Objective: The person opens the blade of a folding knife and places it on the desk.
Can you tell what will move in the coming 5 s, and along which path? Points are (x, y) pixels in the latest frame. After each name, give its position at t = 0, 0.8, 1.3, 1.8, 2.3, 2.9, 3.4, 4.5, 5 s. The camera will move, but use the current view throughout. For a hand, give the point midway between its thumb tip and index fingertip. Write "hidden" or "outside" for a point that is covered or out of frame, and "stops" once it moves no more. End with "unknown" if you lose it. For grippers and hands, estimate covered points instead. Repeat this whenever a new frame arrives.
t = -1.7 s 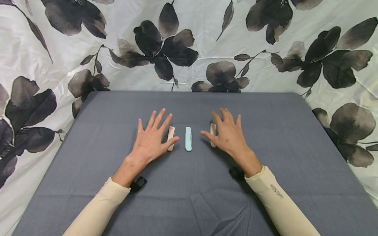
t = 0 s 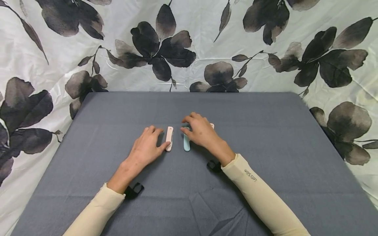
pink folding knife: (169, 138) (169, 138) (169, 138) (169, 138) (169, 139) (168, 137) (167, 130) stops
left hand: (170, 138) (172, 142) (172, 143) (173, 144) (172, 144) (171, 143) (170, 137) (172, 130) (169, 129)
right hand: (185, 126) (181, 128) (179, 129) (178, 130) (176, 130) (175, 129) (174, 123) stops

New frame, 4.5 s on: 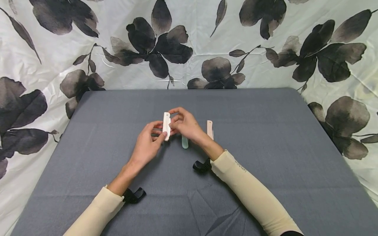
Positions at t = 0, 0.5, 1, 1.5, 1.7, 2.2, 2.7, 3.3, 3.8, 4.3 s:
pink folding knife: (167, 127) (165, 129) (164, 130) (163, 133) (163, 133) (162, 133) (162, 134) (162, 134) (162, 136) (162, 138)
left hand: (169, 127) (167, 126) (167, 128) (167, 130) (167, 130) (165, 130) (165, 132) (166, 132) (165, 134) (166, 136)
right hand: (172, 119) (170, 121) (173, 123) (176, 125) (175, 125) (174, 126) (176, 128) (178, 126) stops

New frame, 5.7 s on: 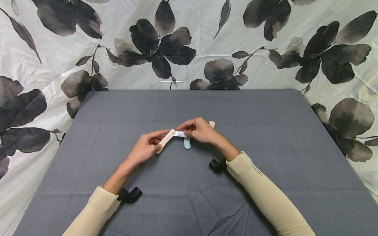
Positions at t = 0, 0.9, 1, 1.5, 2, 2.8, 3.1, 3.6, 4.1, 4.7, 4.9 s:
pink folding knife: (166, 140) (167, 142) (167, 142) (167, 143) (168, 145) (169, 146) (171, 145) (173, 142) stops
left hand: (170, 139) (170, 141) (170, 141) (171, 141) (170, 144) (172, 145) (174, 143) (176, 142) (178, 145) stops
right hand: (184, 132) (184, 133) (184, 134) (185, 135) (185, 135) (184, 135) (185, 128) (185, 118) (185, 114) stops

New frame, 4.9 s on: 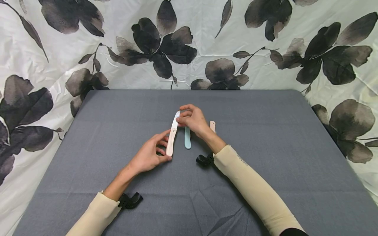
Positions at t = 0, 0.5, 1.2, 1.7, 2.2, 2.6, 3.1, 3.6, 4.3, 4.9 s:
pink folding knife: (172, 138) (170, 138) (172, 138) (170, 136) (170, 135) (170, 137) (172, 129) stops
left hand: (176, 144) (175, 145) (174, 145) (173, 144) (173, 144) (173, 144) (175, 137) (183, 141) (192, 144) (194, 145)
right hand: (182, 114) (180, 115) (178, 117) (177, 117) (176, 119) (177, 118) (184, 116) (190, 121) (194, 125) (191, 126)

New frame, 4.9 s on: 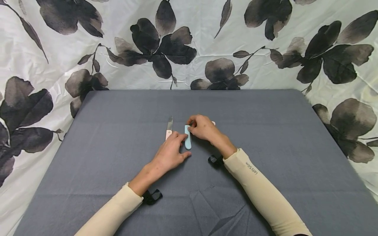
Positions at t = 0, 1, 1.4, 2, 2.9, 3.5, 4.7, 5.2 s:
light blue folding knife: (188, 137) (187, 134) (185, 130) (186, 129) (184, 126) (184, 129) (181, 124) (179, 124)
left hand: (193, 146) (192, 139) (190, 135) (190, 134) (188, 126) (187, 130) (185, 123) (184, 124)

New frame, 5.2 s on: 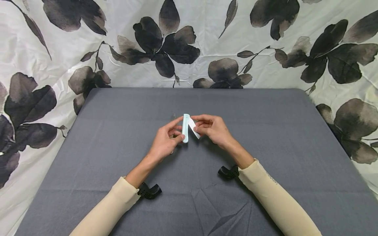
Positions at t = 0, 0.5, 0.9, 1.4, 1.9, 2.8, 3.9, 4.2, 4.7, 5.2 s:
light blue folding knife: (185, 128) (186, 129) (186, 132) (187, 136) (185, 138) (185, 139) (186, 145) (185, 147) (186, 150) (185, 151)
left hand: (189, 126) (189, 127) (189, 130) (190, 134) (189, 136) (189, 138) (190, 144) (189, 146) (189, 149) (189, 150)
right hand: (197, 124) (198, 124) (200, 127) (202, 130) (203, 132) (205, 134) (208, 139) (207, 140) (208, 143) (208, 144)

